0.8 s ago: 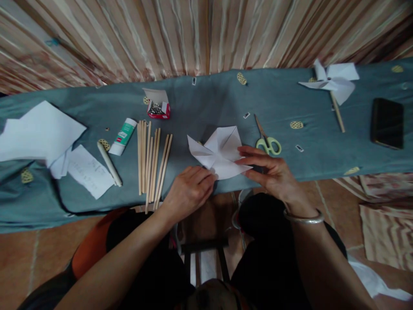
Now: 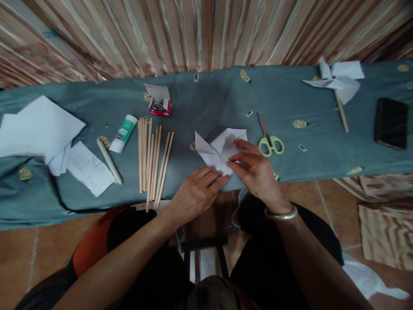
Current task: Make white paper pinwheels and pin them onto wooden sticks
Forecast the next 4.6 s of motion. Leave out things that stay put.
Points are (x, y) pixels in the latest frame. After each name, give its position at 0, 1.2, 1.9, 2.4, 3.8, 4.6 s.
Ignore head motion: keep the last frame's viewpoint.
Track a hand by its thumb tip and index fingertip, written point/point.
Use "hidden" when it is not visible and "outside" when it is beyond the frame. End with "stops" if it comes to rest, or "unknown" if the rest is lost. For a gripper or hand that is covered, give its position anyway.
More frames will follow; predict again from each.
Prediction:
right hand: (229, 162)/(227, 163) (228, 162)/(227, 162) (228, 163)/(221, 160) (230, 168)/(218, 161) (250, 150)/(243, 126) (245, 149)/(243, 141)

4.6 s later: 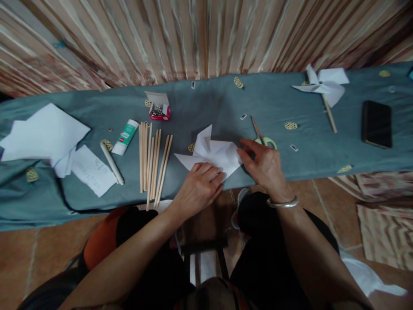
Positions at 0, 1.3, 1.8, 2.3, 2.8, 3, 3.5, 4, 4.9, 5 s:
left hand: (223, 184)/(225, 177) (219, 181)/(218, 181) (218, 183)/(220, 182) stops
right hand: (240, 150)/(238, 142) (249, 170)/(235, 168) (233, 169)/(230, 169) (224, 165)/(220, 166) (223, 165)/(219, 163) (222, 165)/(220, 164) (221, 166)/(218, 165) (221, 166)/(216, 166) (222, 171)/(212, 164) (223, 170)/(212, 165)

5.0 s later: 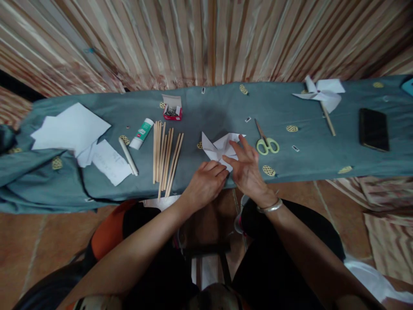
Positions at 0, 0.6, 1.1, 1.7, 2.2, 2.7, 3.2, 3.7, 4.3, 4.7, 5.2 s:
left hand: (226, 179)/(228, 175) (225, 179)/(228, 172) (225, 178)/(228, 172) (224, 178)/(228, 171) (220, 171)/(223, 160) (223, 176)/(227, 171) stops
right hand: (229, 165)/(218, 161) (249, 156)/(232, 148) (249, 147)/(245, 139) (232, 152)/(235, 140) (232, 151)/(233, 141) (252, 157)/(240, 151) (237, 163)/(233, 161) (230, 159)/(227, 163) (227, 159)/(224, 159) stops

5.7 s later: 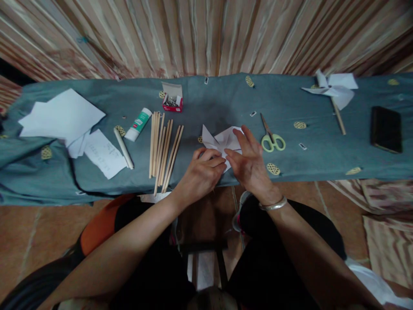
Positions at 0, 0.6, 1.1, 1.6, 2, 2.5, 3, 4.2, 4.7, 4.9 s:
left hand: (225, 170)/(227, 170) (223, 167)/(227, 163) (221, 167)/(227, 162) (220, 168)/(227, 163) (220, 168)/(228, 163) (220, 167)/(227, 164) (222, 167)/(227, 163) (221, 166)/(225, 163) stops
right hand: (229, 156)/(222, 155) (234, 157)/(221, 152) (234, 156)/(220, 152) (238, 158)/(223, 150) (235, 158)/(223, 152) (232, 156)/(220, 148) (236, 157)/(223, 153) (232, 157)/(222, 152) (233, 163)/(222, 150) (233, 164)/(221, 150)

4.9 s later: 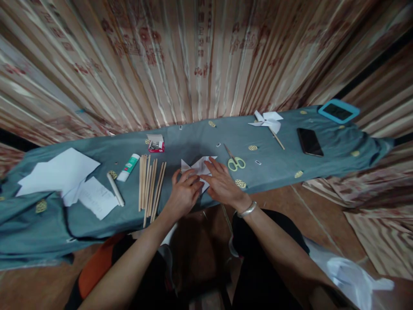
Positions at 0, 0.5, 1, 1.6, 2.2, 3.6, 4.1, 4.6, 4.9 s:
white folded paper pinwheel without stick: (199, 171) (198, 176) (198, 174) (196, 176) (194, 178) (189, 175) stops
left hand: (199, 188)/(205, 184) (186, 185)/(191, 177) (179, 190)/(177, 175) (174, 182)/(183, 180) (175, 173)/(192, 172) (193, 181)/(190, 174) (192, 179)/(191, 174) stops
right hand: (210, 186)/(199, 177) (209, 188)/(201, 178) (206, 185)/(201, 181) (207, 182)/(200, 181) (200, 185)/(195, 184) (194, 200)/(191, 177) (191, 204)/(188, 177) (194, 202)/(190, 180) (195, 203)/(189, 180)

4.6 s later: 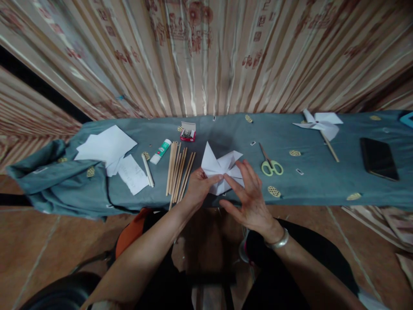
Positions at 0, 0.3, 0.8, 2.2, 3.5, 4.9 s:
white folded paper pinwheel without stick: (221, 171) (221, 171) (221, 172) (221, 169) (214, 168) (211, 167)
left hand: (228, 176)/(223, 171) (227, 176)/(223, 172) (227, 180)/(223, 173) (222, 172)/(217, 165) (218, 173)/(213, 166) (212, 172)/(208, 165)
right hand: (222, 199)/(224, 175) (223, 199)/(224, 176) (222, 199)/(222, 176) (241, 168)/(247, 151) (215, 171)/(221, 163) (212, 171)/(218, 163)

